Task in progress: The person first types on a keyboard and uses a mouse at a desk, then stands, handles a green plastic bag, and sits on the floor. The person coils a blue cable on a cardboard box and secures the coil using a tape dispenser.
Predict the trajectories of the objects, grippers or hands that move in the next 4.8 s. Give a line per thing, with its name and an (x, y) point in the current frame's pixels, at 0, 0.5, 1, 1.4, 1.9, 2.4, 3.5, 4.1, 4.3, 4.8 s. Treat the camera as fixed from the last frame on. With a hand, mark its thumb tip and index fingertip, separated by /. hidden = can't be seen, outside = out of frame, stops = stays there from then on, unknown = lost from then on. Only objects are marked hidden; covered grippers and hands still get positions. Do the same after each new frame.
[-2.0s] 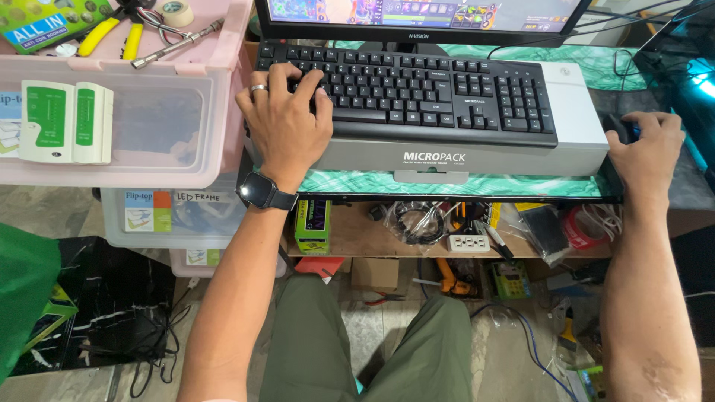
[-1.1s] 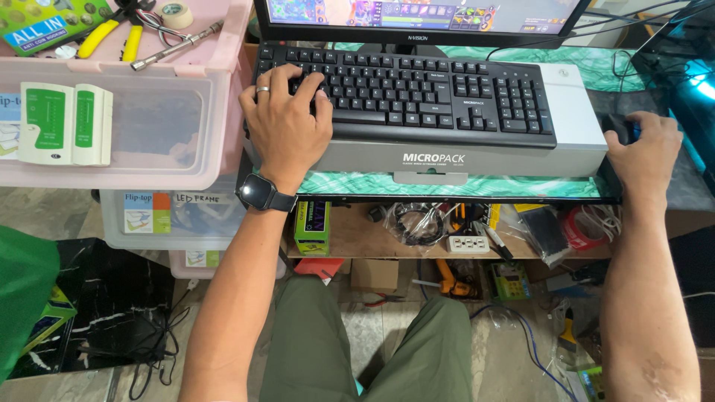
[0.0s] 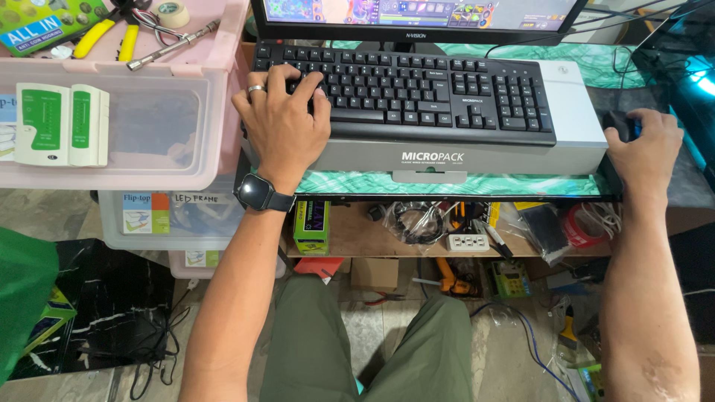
left hand: (318, 93)/(318, 79) (317, 94)/(314, 76) (318, 93)/(310, 71) (318, 92)/(315, 76) (319, 93)/(315, 75) (319, 94)/(315, 77) (319, 94)/(319, 79) (319, 93)/(317, 79) (318, 93)/(317, 79) (492, 138)/(493, 116)
right hand: (620, 139)/(632, 126) (620, 140)/(628, 128) (621, 140)/(632, 128) (622, 143)/(633, 129) (624, 145)/(635, 129) (624, 144)/(636, 129) (616, 140)/(626, 128) (613, 138)/(625, 126) (606, 135)/(623, 123) (599, 131)/(616, 120)

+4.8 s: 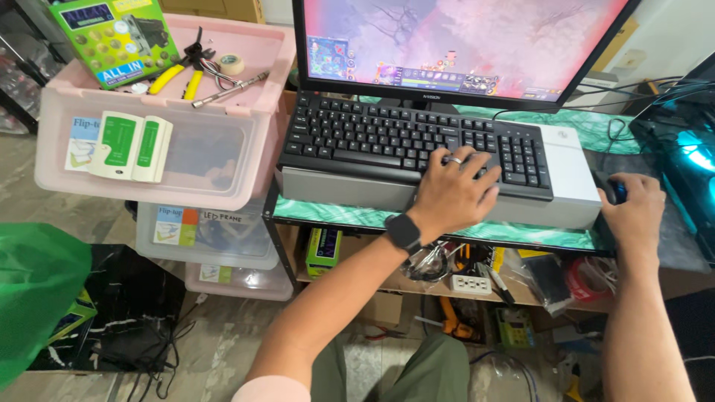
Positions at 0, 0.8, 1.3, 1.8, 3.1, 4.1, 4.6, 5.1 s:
right hand: (597, 191)/(612, 182) (605, 196)/(616, 184) (603, 195)/(616, 183) (604, 195)/(614, 183) (615, 199)/(622, 187) (613, 198)/(618, 188) (618, 201)/(621, 188) (622, 203)/(623, 192)

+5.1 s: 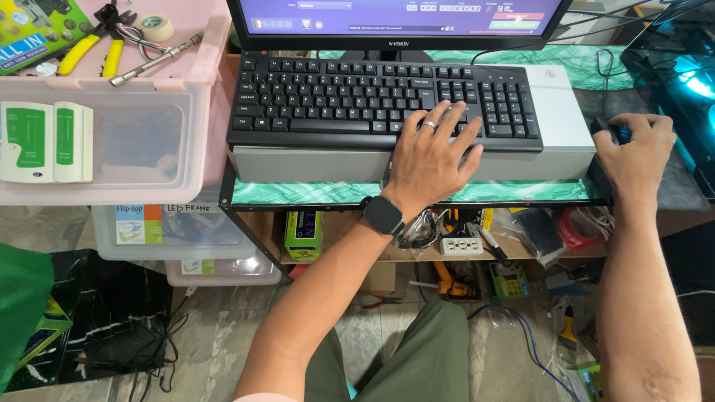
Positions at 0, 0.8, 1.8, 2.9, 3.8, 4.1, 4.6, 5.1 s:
left hand: (477, 148)/(475, 119) (478, 148)/(475, 118) (478, 148)/(475, 117) (465, 155)/(468, 126) (394, 146)/(381, 111) (341, 154)/(327, 120) (147, 250)/(107, 216) outside
right hand: (616, 145)/(616, 132) (609, 141)/(612, 129) (619, 143)/(625, 127) (605, 140)/(613, 130) (525, 108)/(533, 97) (367, 145)/(367, 118) (160, 234)/(138, 204) outside

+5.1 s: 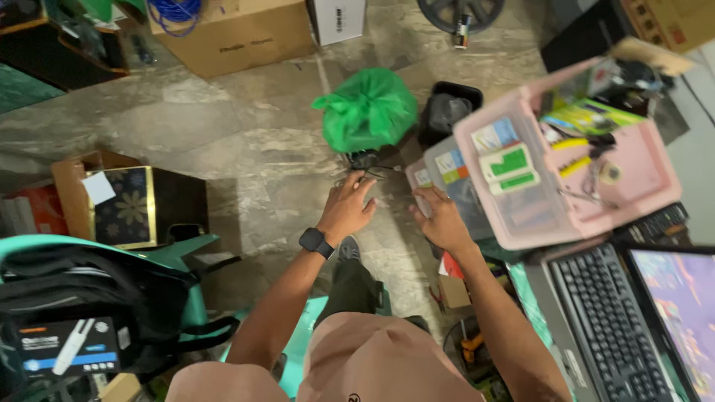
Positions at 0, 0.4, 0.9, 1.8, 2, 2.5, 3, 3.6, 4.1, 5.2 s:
knotted green plastic bag: (369, 109) (369, 109) (374, 114) (367, 134) (361, 142) (365, 159) (373, 158) (395, 241) (360, 278) (360, 311)
left hand: (375, 201)/(374, 180) (338, 156)/(336, 131) (358, 108)/(365, 71) (326, 85)/(346, 59) (325, 87)/(345, 67) (358, 97)/(350, 104) (397, 97)/(384, 100) (402, 256)/(399, 241) (359, 306)/(370, 298) (360, 353)/(365, 354)
right hand: (412, 209)/(415, 191) (373, 162)/(379, 144) (362, 125)/(377, 91) (364, 88)/(361, 79) (370, 104)/(370, 99) (372, 130)/(375, 125) (385, 154)/(391, 151) (365, 241)/(410, 257) (346, 324)/(367, 315) (333, 356)/outside

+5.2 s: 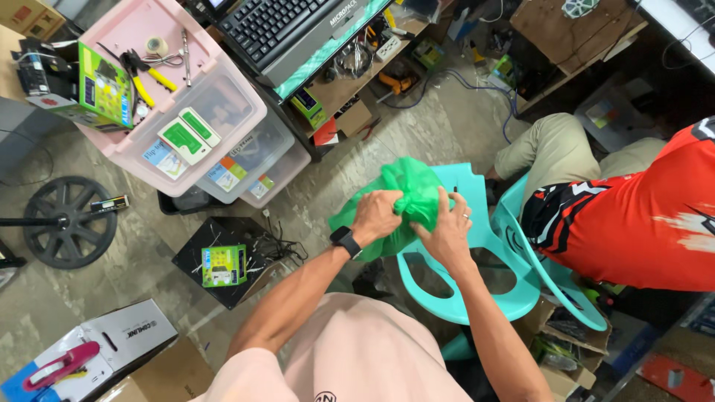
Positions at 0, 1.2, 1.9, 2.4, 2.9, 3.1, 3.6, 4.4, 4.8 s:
knotted green plastic bag: (393, 204) (366, 171) (363, 153) (348, 166) stops
teal plastic chair: (464, 240) (464, 240) (464, 240) (464, 240) (453, 238) (443, 251) (393, 278) (356, 321) (352, 353)
left hand: (397, 208)/(396, 204) (362, 138)/(362, 124) (363, 115)/(361, 115) (400, 178)/(399, 178) (426, 296)/(423, 299) (413, 307)/(407, 311) (355, 332)/(351, 330) (313, 401)/(315, 397) outside
right hand: (413, 229)/(440, 188) (361, 135)/(367, 132) (360, 128)/(362, 129) (403, 196)/(405, 194) (413, 318)/(431, 296) (402, 326)/(418, 306) (358, 338)/(359, 340) (312, 393)/(325, 392) outside

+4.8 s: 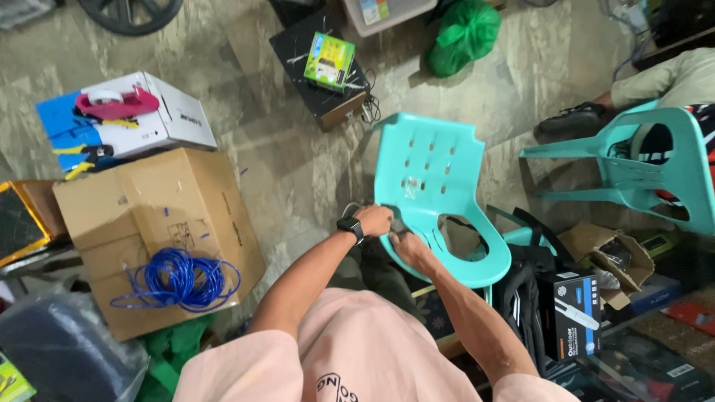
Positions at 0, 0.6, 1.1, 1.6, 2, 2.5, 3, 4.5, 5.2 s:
teal plastic chair: (436, 195) (443, 208) (403, 206) (313, 173) (273, 171) (275, 178) (290, 193) (171, 311) (171, 311)
left hand: (389, 221)/(394, 220) (379, 216)/(384, 204) (344, 222)/(344, 206) (274, 220)/(275, 206) (229, 232)/(229, 223) (262, 239)/(258, 230) (265, 261)/(261, 253) outside outside
right hand: (388, 231)/(397, 242) (436, 284)/(455, 290) (445, 286)/(465, 277) (372, 223)/(388, 212) (343, 197)/(358, 184) (336, 208)/(349, 192) (358, 208)/(370, 193) (177, 328)/(180, 321) (156, 337)/(159, 333)

